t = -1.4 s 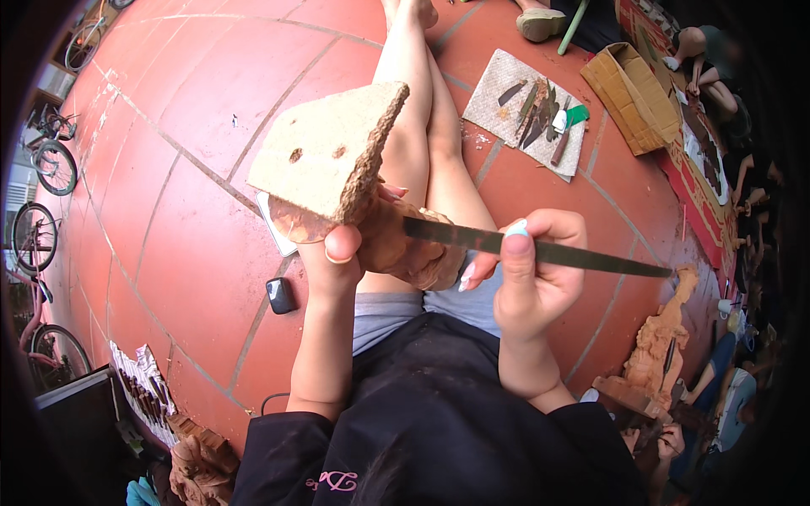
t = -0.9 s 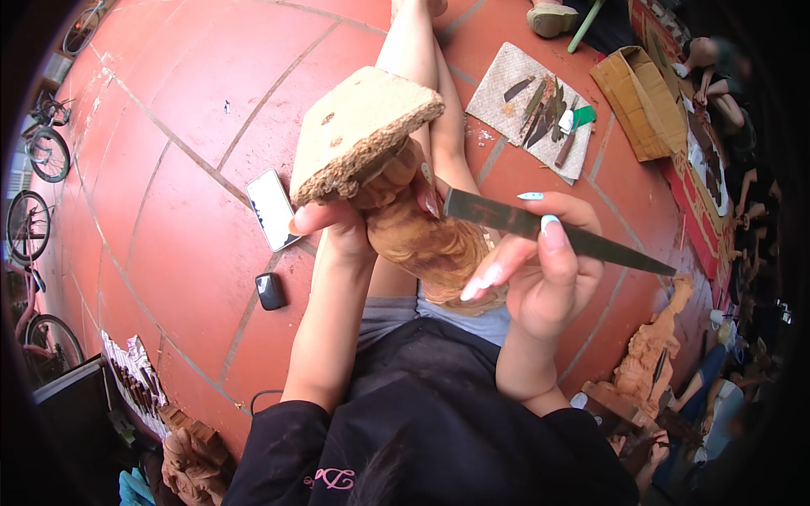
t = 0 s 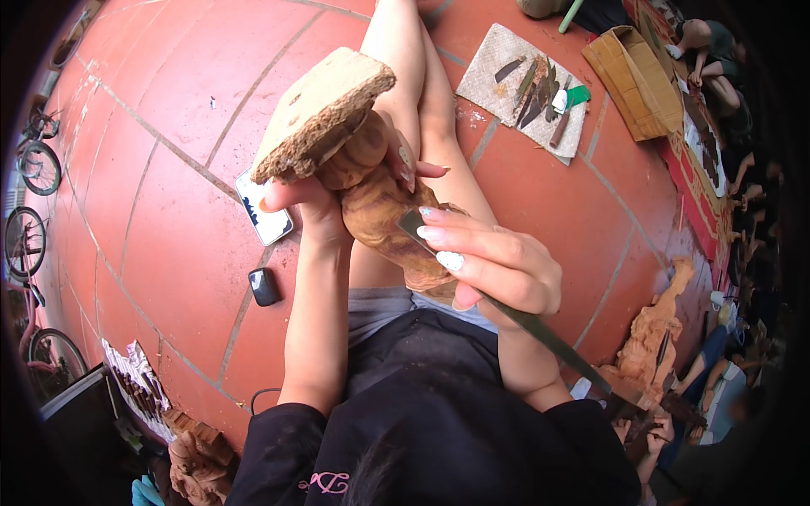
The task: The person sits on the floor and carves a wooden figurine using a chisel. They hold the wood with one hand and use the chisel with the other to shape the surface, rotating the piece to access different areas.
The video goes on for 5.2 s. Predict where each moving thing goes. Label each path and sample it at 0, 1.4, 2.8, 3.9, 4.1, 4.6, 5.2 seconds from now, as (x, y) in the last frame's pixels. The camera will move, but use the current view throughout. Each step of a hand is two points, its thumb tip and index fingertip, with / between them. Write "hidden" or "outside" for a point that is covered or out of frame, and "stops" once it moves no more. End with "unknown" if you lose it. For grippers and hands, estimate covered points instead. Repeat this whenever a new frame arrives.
carved wooden figurine with bark slab: (370, 190) (355, 212) (357, 204) (395, 201) (399, 200) (402, 199) (415, 204)
long flat metal chisel: (516, 314) (546, 194) (498, 227) (554, 181) (557, 171) (559, 267) (576, 291)
left hand: (233, 204)/(379, 141) (325, 231)/(353, 114) (314, 186)/(367, 146) (378, 212)/(419, 165) (380, 210)/(421, 160) (398, 199)/(422, 159) (436, 215)/(439, 168)
right hand: (447, 298)/(456, 254) (505, 217)/(593, 134) (464, 218)/(456, 203) (480, 196)/(472, 199) (480, 193)/(473, 197) (467, 256)/(477, 218) (490, 273)/(494, 239)

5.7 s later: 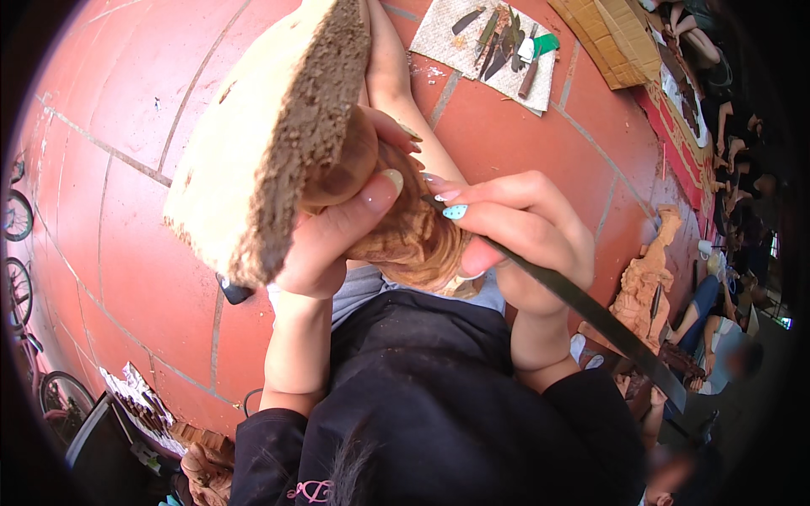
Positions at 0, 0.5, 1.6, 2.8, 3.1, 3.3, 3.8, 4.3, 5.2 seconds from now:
carved wooden figurine with bark slab: (352, 186) (350, 182) (355, 184) (355, 189) (354, 187) (350, 188) (345, 197) (334, 202) (296, 197)
long flat metal chisel: (563, 288) (572, 266) (575, 274) (580, 285) (590, 273) (574, 285) (568, 284) (584, 251) (466, 262)
left hand: (383, 191)/(385, 132) (383, 187)/(387, 133) (369, 196)/(380, 129) (393, 193)/(394, 136) (385, 193)/(390, 138) (376, 194)/(383, 135) (358, 208)/(377, 141) (308, 219)/(358, 147) (233, 196)/(299, 143)
right hand: (455, 259)/(454, 214) (459, 233)/(457, 203) (453, 253)/(455, 209) (453, 265)/(457, 212) (458, 266)/(456, 213) (449, 268)/(450, 215) (441, 255)/(443, 218) (483, 238)/(484, 201) (371, 238)/(359, 214)

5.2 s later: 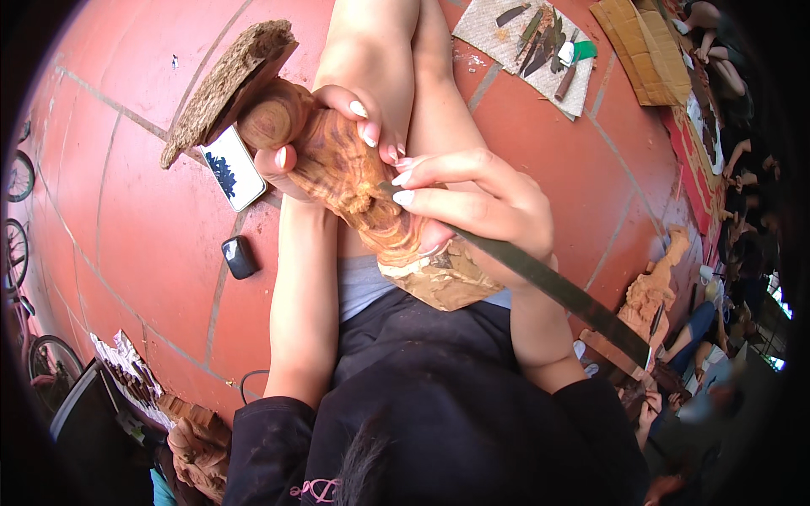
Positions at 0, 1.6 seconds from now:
long flat metal chisel: (525, 266) (535, 218)
left hand: (263, 162)/(351, 111) (268, 140)/(352, 94)
right hand: (423, 227)/(416, 200) (426, 190)/(409, 173)

